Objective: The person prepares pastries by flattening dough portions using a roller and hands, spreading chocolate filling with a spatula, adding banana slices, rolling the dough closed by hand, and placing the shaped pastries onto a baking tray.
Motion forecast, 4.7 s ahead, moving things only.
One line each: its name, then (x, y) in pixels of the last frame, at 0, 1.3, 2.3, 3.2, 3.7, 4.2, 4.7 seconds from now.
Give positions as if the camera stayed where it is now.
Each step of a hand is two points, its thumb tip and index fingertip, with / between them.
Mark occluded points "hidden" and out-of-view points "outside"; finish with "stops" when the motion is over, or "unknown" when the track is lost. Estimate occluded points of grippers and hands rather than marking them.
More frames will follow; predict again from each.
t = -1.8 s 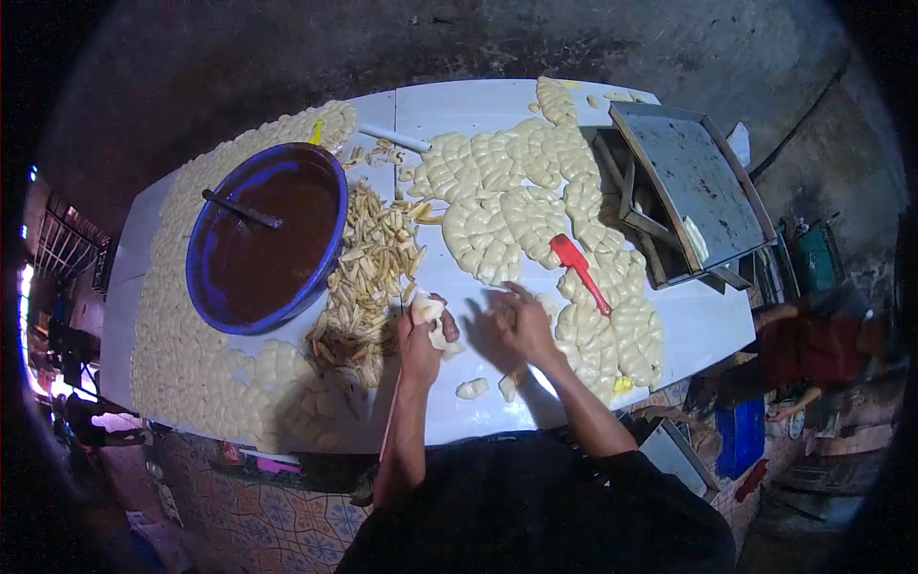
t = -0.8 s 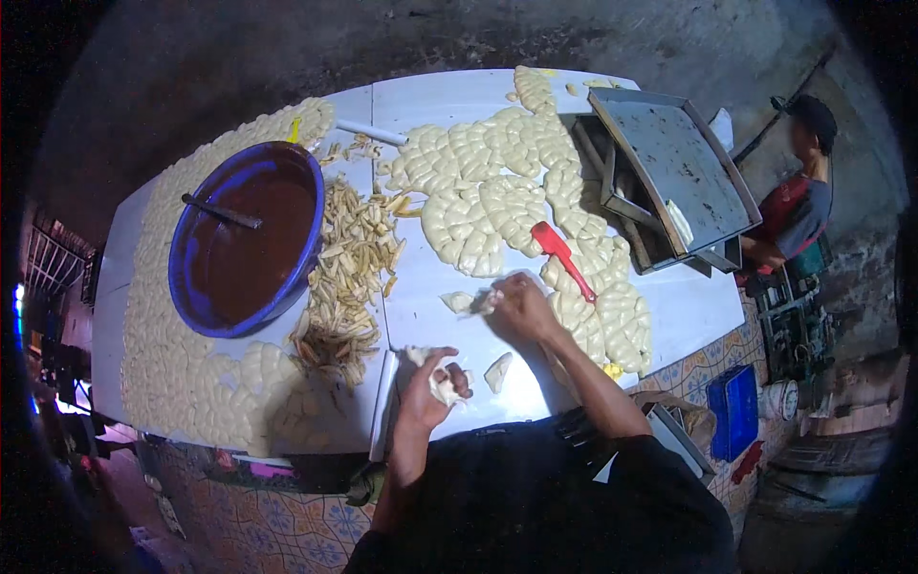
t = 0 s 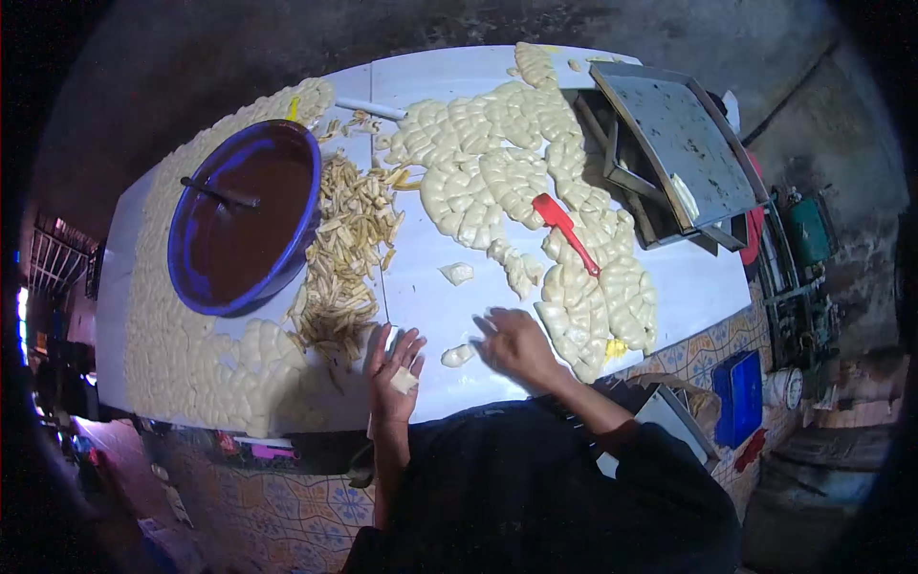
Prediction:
red spatula: (564, 227) (564, 227) (564, 227) (564, 227) (564, 227) (567, 219) (551, 205)
white rolling pin: (383, 373) (383, 373) (406, 366) (466, 321) (473, 376) (467, 293) (408, 357)
pastry dough portion: (403, 380) (468, 367) (469, 350) stops
left hand: (400, 347)/(392, 318) (467, 362)/(462, 354) (408, 396)/(397, 378) (434, 320)/(424, 298) (447, 379)/(433, 356) (480, 287)/(467, 247) (418, 354)/(415, 327)
right hand: (491, 341)/(486, 318) (472, 360)/(466, 350) (500, 380)/(489, 349) (503, 320)/(500, 299) (507, 373)/(500, 357) (546, 231)/(551, 218) (544, 206)/(552, 204)

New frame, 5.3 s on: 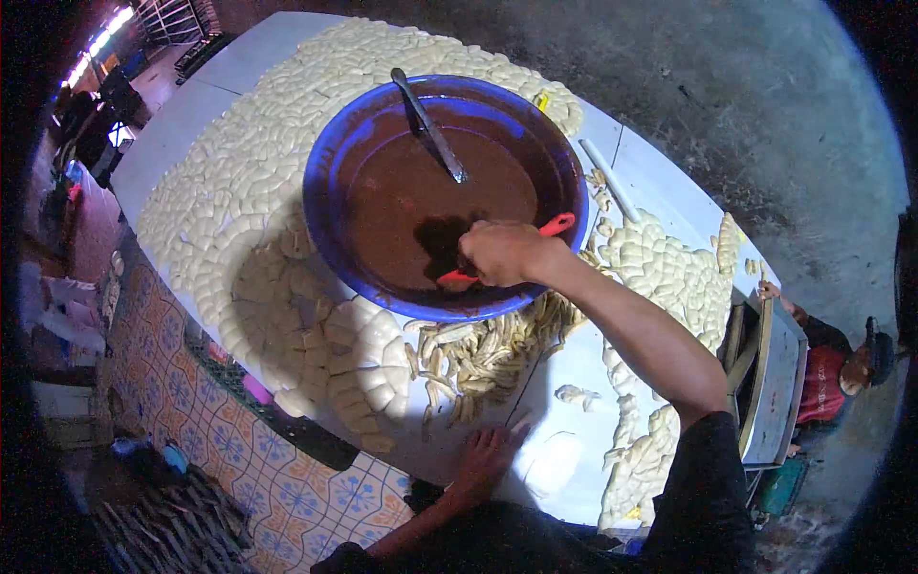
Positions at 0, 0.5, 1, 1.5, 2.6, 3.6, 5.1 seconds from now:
red spatula: (473, 271) (590, 412) (550, 477) (650, 460) (647, 435) stops
white rolling pin: (502, 445) (494, 436) (501, 435) (498, 436) (479, 445) stops
pastry dough portion: (551, 462) (551, 462) (551, 462) (551, 462) (551, 462) (551, 456) (571, 429)
left hand: (501, 450)/(520, 423) (500, 439)/(514, 410) (496, 429)/(513, 403) (490, 436)/(498, 410) (532, 435)/(541, 423) (530, 447)/(537, 446) (544, 421)/(562, 385)
right hand: (487, 272)/(481, 265) (600, 415)/(578, 410) (541, 498)/(552, 470) (610, 415)/(617, 398) (556, 438)/(556, 428) (555, 461)/(557, 449) (568, 431)/(581, 411)

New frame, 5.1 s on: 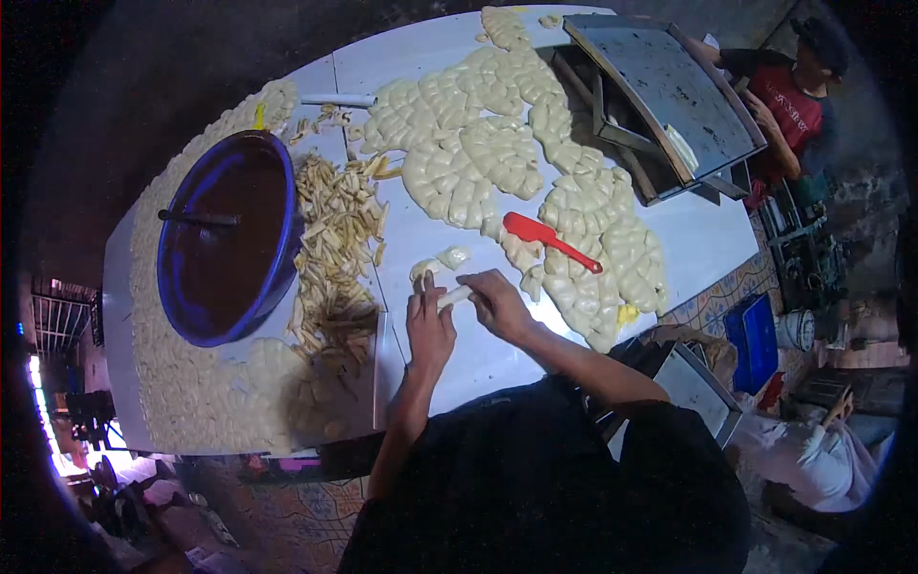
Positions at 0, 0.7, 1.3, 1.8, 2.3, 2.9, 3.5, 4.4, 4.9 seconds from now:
red spatula: (548, 237) (548, 237) (548, 237) (548, 237) (548, 237) (548, 237) (548, 237) (530, 228) (259, 246)
white rolling pin: (383, 369) (383, 369) (383, 369) (383, 369) (383, 369) (383, 369) (470, 358) (439, 287) (401, 368)
pastry dough portion: (453, 297) (488, 383) stops
pastry dough portion: (455, 257) (455, 257) (455, 257) (455, 256) (465, 340) (470, 331) stops
left hand: (451, 307)/(425, 269) (425, 375)/(423, 360) (424, 373)/(422, 365) (433, 356)/(428, 343) (456, 335)/(435, 321) (473, 354)/(433, 324) (434, 364)/(438, 343) (452, 288)/(453, 257) (430, 354)/(418, 328)
right hand: (475, 297)/(465, 272) (607, 341)/(616, 321) (465, 327)/(453, 291) (453, 256)/(450, 243) (479, 320)/(473, 300) (492, 343)/(481, 318) (492, 343)/(486, 326) (537, 227)/(542, 216) (289, 233)/(288, 228)

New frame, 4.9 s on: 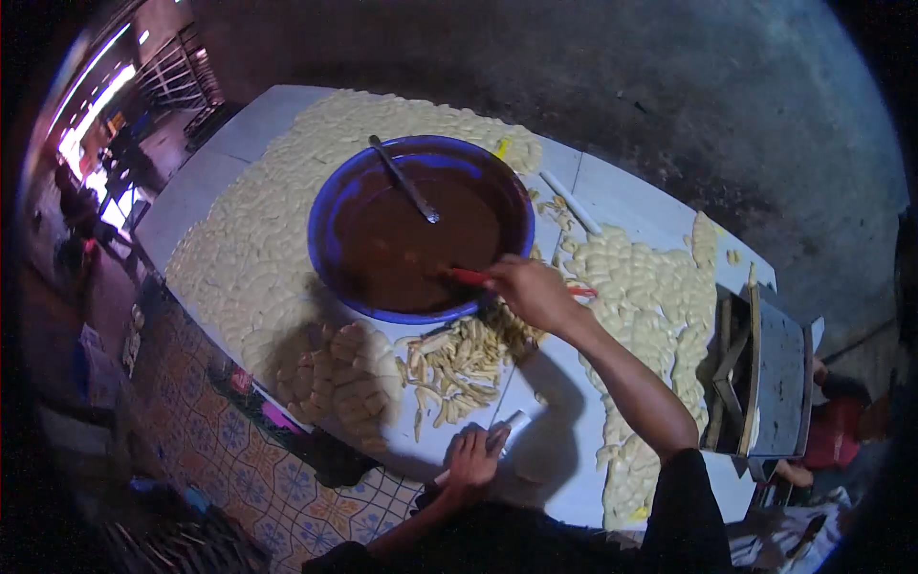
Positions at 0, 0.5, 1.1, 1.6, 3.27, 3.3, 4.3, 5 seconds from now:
red spatula: (488, 280) (454, 291) (581, 443) (552, 465) (642, 414) stops
white rolling pin: (483, 446) (497, 445) (469, 434) (468, 430) (490, 411) (489, 412) (472, 440) (472, 440)
banana slice: hidden hidden hidden hidden (532, 395) (540, 398) (533, 435) hidden
left hand: (493, 445)/(505, 422) (502, 456)/(511, 424) (469, 446)/(472, 418) (470, 438)/(472, 411) (510, 414)/(512, 389) (510, 413)/(514, 389) (518, 438)/(528, 427) (529, 449)/(531, 447)
right hand: (501, 284)/(499, 276) (456, 287)/(449, 287) (584, 440)/(572, 433) (551, 494)/(554, 470) (535, 385)/(539, 366) (545, 392)/(550, 372) (537, 449)/(541, 435) (552, 459)/(551, 448)

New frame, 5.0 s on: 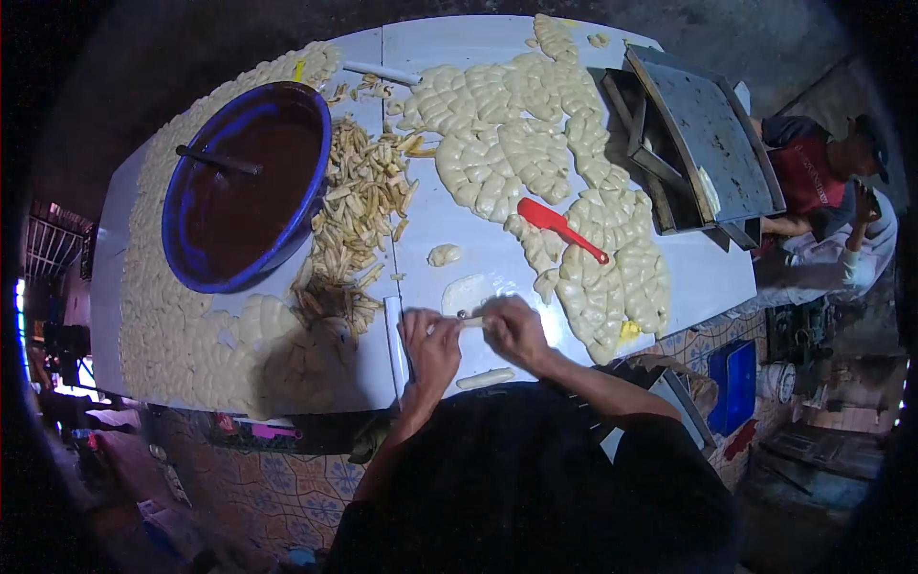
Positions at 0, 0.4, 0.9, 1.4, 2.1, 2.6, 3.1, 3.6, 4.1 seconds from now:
pastry dough portion: (485, 377) (485, 377) (485, 377) (485, 377) (470, 385) (673, 227) (701, 206) (724, 189) (724, 189)
pastry dough portion: (470, 310) (471, 305) (451, 261) (466, 297) (470, 372) (680, 221) (708, 202) (730, 186) (730, 186)
pastry dough portion: (445, 254) (445, 254) (445, 254) (445, 254) (445, 254) (445, 254) (445, 254) (432, 280) (471, 329)
left hand: (460, 325)/(460, 322) (461, 319)/(460, 305) (440, 254)/(402, 233) (447, 305)/(433, 270) (452, 373)/(438, 350) (457, 319)/(443, 301) (418, 351)/(411, 339) (432, 329)/(432, 317) (463, 335)/(436, 306)
right hand: (491, 322)/(482, 312) (489, 323)/(480, 301) (460, 246)/(473, 213) (485, 298)/(475, 276) (475, 384)/(458, 359) (676, 225)/(665, 211) (707, 163)/(706, 151) (430, 284)/(424, 268) (488, 344)/(484, 316)

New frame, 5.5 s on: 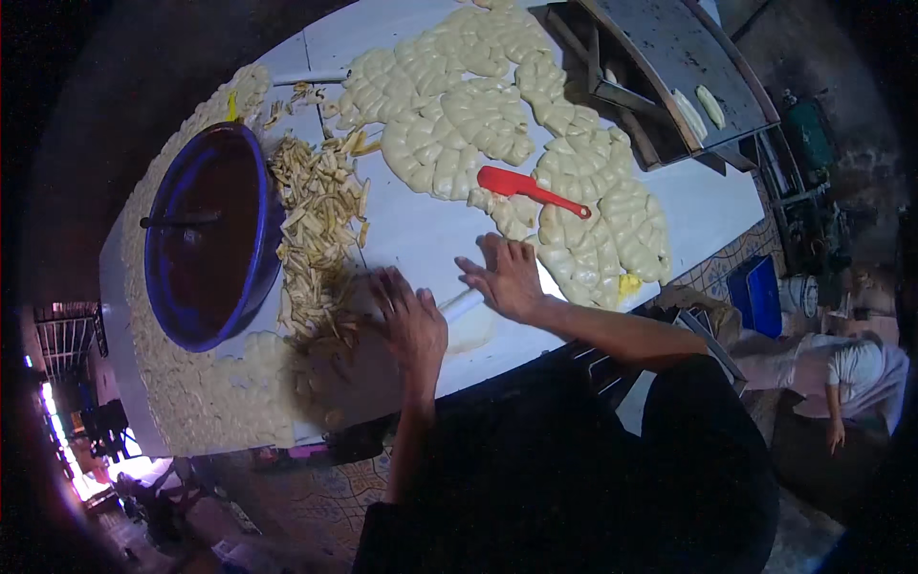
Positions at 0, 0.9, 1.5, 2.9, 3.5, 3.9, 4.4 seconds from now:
red spatula: (528, 187) (369, 186) (259, 272) (505, 201) stops
white rolling pin: (459, 306) (404, 325) (414, 320) (407, 328) (406, 330) (381, 338) (381, 338)
banana slice: hidden hidden hidden hidden (349, 295) (451, 292) (468, 319)
left hand: (431, 290)/(400, 266) (424, 316)/(416, 288) (443, 315)/(419, 283) (428, 337)/(408, 313) (423, 342)/(412, 318) (421, 322)/(408, 303) (457, 325)/(454, 315)
right hand: (475, 277)/(469, 258) (385, 185)/(381, 179) (261, 253)/(263, 253) (503, 219)/(496, 199) (345, 299)/(343, 292) (460, 293)/(443, 286) (478, 320)/(469, 312)

